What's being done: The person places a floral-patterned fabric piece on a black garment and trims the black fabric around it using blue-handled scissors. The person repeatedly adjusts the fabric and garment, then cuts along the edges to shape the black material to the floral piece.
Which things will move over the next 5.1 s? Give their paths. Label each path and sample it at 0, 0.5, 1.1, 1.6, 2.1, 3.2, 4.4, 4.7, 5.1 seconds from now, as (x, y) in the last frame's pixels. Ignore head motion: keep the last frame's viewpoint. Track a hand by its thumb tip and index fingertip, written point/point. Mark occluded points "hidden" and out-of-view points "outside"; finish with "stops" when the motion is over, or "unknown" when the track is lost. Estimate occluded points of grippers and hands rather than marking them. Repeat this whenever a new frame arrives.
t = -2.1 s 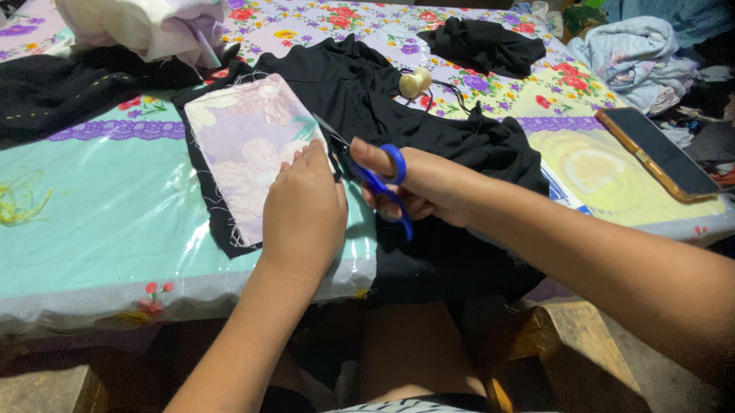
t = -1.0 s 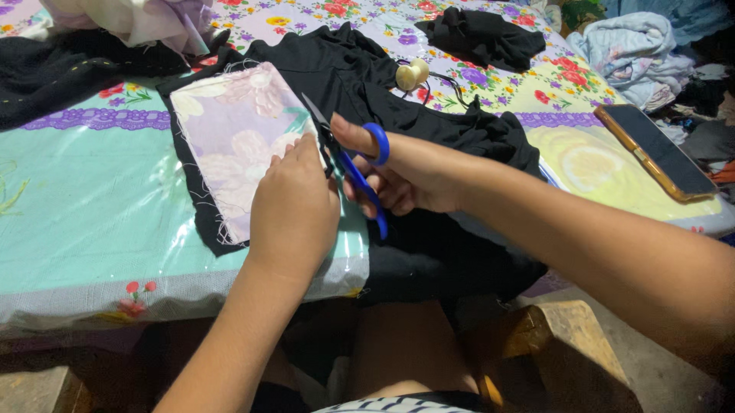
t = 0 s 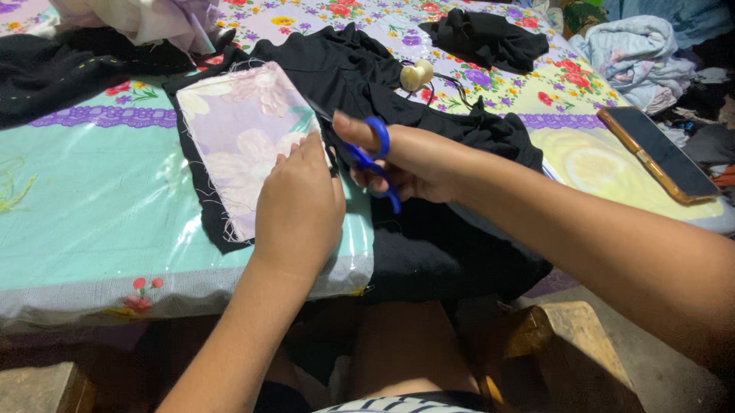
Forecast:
blue-handled scissors: (353, 150) (340, 138) (343, 136) (374, 133) (457, 85) (418, 188) (342, 150) (336, 143) (331, 137)
lilac floral fabric piece: (243, 141) (242, 142) (239, 141) (244, 141) (269, 138) (258, 154) (254, 158) stops
left hand: (330, 175)/(310, 133) (330, 172)/(312, 135) (320, 147)/(311, 136) (326, 160)/(316, 139) (311, 215)/(303, 156) (328, 163)/(308, 158) (318, 142)/(303, 145) stops
right hand: (341, 116)/(366, 183) (345, 95)/(356, 183) (348, 100)/(364, 176) (384, 97)/(384, 189) (425, 126)/(433, 86) (430, 154)/(426, 240) (345, 125)/(360, 198) (341, 109)/(353, 190) (334, 103)/(349, 179)

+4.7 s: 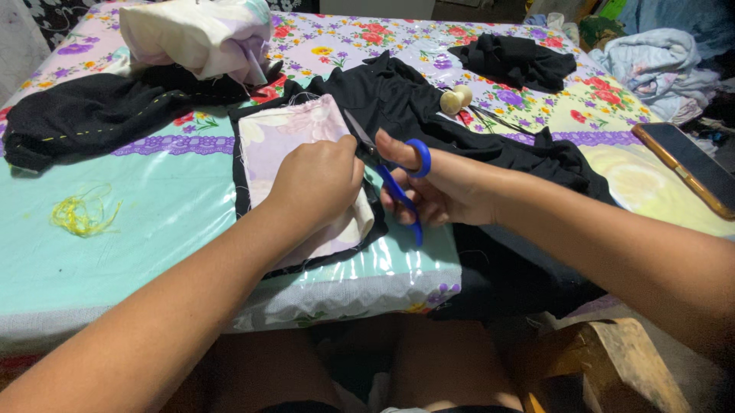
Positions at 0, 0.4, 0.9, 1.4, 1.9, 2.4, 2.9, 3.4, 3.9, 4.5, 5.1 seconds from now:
blue-handled scissors: (381, 162) (376, 157) (373, 152) (368, 146) (365, 142) (370, 144) (461, 157) (446, 175) (478, 114) (451, 182) (408, 174)
lilac floral fabric piece: (299, 178) (298, 176) (296, 176) (297, 176) (297, 175) (300, 175) (302, 178) (296, 196) (295, 198) (317, 195) (318, 193)
large black garment: (480, 156) (480, 156) (480, 156) (480, 156) (480, 156) (480, 156) (480, 156) (480, 156) (480, 185) (498, 165) (478, 149)
left hand: (355, 159)/(342, 163) (354, 159)/(340, 162) (353, 156)/(340, 160) (357, 158)/(341, 158) (350, 156)/(340, 158) (353, 153)/(339, 159) (357, 163)/(334, 170) (361, 162)/(338, 161) (362, 82)/(359, 63) (337, 109)/(309, 80) (372, 158)/(358, 159)
right hand: (388, 131)/(395, 206) (381, 125)/(391, 195) (375, 117)/(386, 184) (371, 111)/(382, 178) (363, 108)/(375, 170) (357, 113)/(377, 165) (488, 128)/(471, 210) (467, 153)/(462, 228) (490, 93)/(443, 144) (473, 157)/(461, 234) (415, 151)/(413, 221)

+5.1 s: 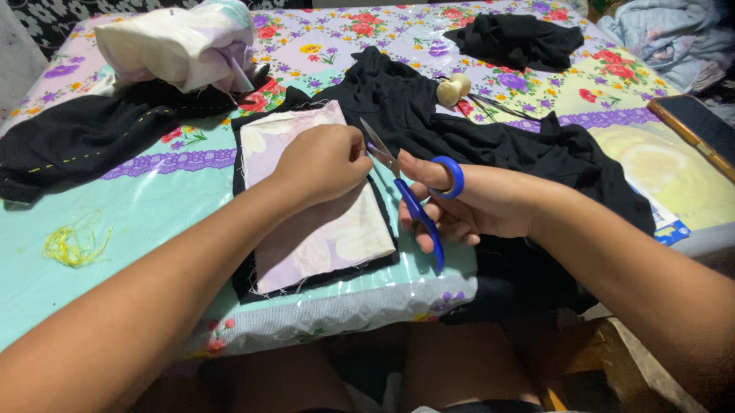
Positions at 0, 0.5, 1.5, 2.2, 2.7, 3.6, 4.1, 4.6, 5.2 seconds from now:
blue-handled scissors: (401, 179) (379, 172) (365, 151) (372, 156) (366, 147) (359, 138) (360, 135) (359, 132) (353, 123)
left hand: (366, 160)/(352, 162) (362, 157)/(351, 161) (357, 152)/(350, 157) (354, 148)/(351, 157) (355, 147)/(348, 157) (348, 147)/(357, 154) (346, 154)/(355, 156) stops
right hand: (406, 154)/(410, 227) (371, 148)/(388, 206) (361, 118)/(378, 185) (356, 125)/(378, 178) (351, 113)/(370, 165) (335, 104)/(361, 151) (334, 106)/(358, 149) (334, 98)/(359, 142) (331, 86)/(357, 139)

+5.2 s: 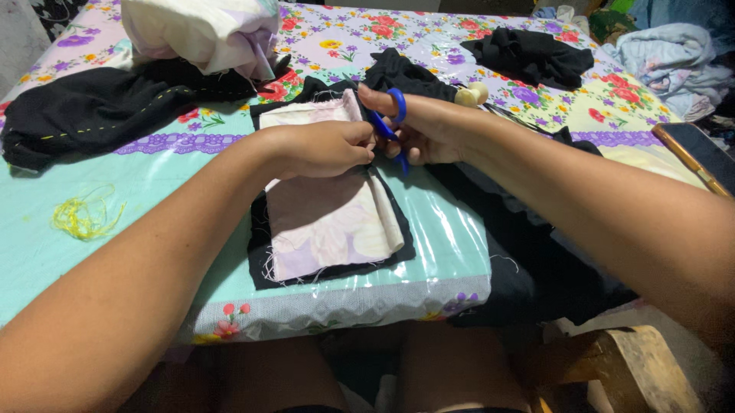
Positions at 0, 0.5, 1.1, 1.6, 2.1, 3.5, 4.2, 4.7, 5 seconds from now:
blue-handled scissors: (380, 124) (380, 120) (584, 137) (583, 158) (590, 163) stops
lilac floral fabric piece: (327, 188) (325, 186) (330, 199) (340, 210) (321, 217) (258, 235) (231, 217) (220, 217) (216, 214)
large black garment: (501, 187) (501, 187) (501, 187) (501, 187) (501, 180) (518, 180) (529, 186) (538, 184) (521, 196)
left hand: (372, 157)/(366, 163) (370, 155)/(370, 160) (377, 167)/(369, 165) (390, 205)/(379, 184) (307, 234)/(271, 203) (164, 248)/(94, 240) (287, 173)/(292, 150) (353, 204)/(306, 146) (354, 181)/(347, 154)
right hand: (362, 86)/(380, 141) (373, 75)/(381, 142) (557, 167)/(579, 176) (593, 187)/(608, 168) (394, 113)/(366, 107) (285, 136)/(299, 125) (327, 100)/(311, 99) (357, 124)/(347, 92) (624, 156)/(614, 133)

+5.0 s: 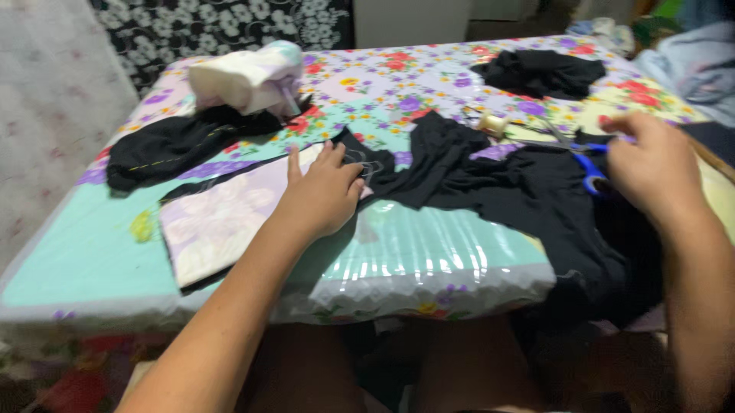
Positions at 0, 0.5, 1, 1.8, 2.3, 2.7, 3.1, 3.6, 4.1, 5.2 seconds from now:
blue-handled scissors: (578, 153) (580, 154) (598, 152) (482, 234) (425, 213) (407, 207) (398, 199) (401, 197) (402, 202) (391, 189)
large black garment: (523, 193) (547, 202) (557, 205) (540, 173) stops
left hand: (363, 185)/(358, 166) (482, 208)/(473, 166) (481, 212)/(471, 174) (362, 203)/(358, 207) (354, 208)/(356, 211) (357, 202)/(361, 206) (359, 201)/(361, 204) (357, 202)/(360, 202) (353, 201)/(359, 199) (352, 195)/(356, 194)
right hand: (613, 147)/(604, 127) (590, 190)/(615, 148) (609, 183)/(635, 165) (543, 230)/(500, 287) (451, 192)/(444, 262) (425, 192)/(430, 258) (410, 184)/(423, 247) (417, 181)/(430, 246) (399, 199)/(422, 246) (399, 176)/(418, 231)

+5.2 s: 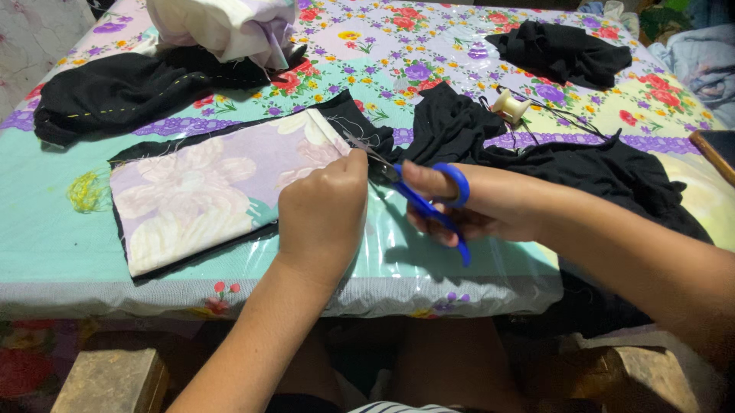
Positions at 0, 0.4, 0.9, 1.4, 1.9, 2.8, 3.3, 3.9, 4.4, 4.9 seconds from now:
blue-handled scissors: (402, 180) (398, 173) (395, 169) (390, 168) (394, 172) (373, 147) (372, 150) (368, 142) (368, 154) (371, 149)
lilac floral fabric piece: (220, 189) (220, 188) (220, 187) (217, 188) (221, 187) (220, 189) (219, 190) (214, 192) (218, 189) (259, 175)
left hand: (348, 180)/(354, 179) (343, 181)/(349, 177) (342, 181)/(349, 177) (340, 178)/(345, 175) (341, 174)/(346, 167) (337, 166)/(337, 164) (340, 155)/(335, 159) (338, 158)/(330, 160) (353, 166)/(338, 162) (326, 90)/(310, 89)
right hand: (412, 166)/(423, 230) (414, 148)/(417, 230) (414, 144)/(415, 224) (401, 149)/(407, 218) (383, 163)/(411, 221) (384, 122)/(396, 202) (377, 129)/(391, 201) (372, 112)/(388, 188) (368, 127)/(371, 179) (373, 119)/(387, 194)

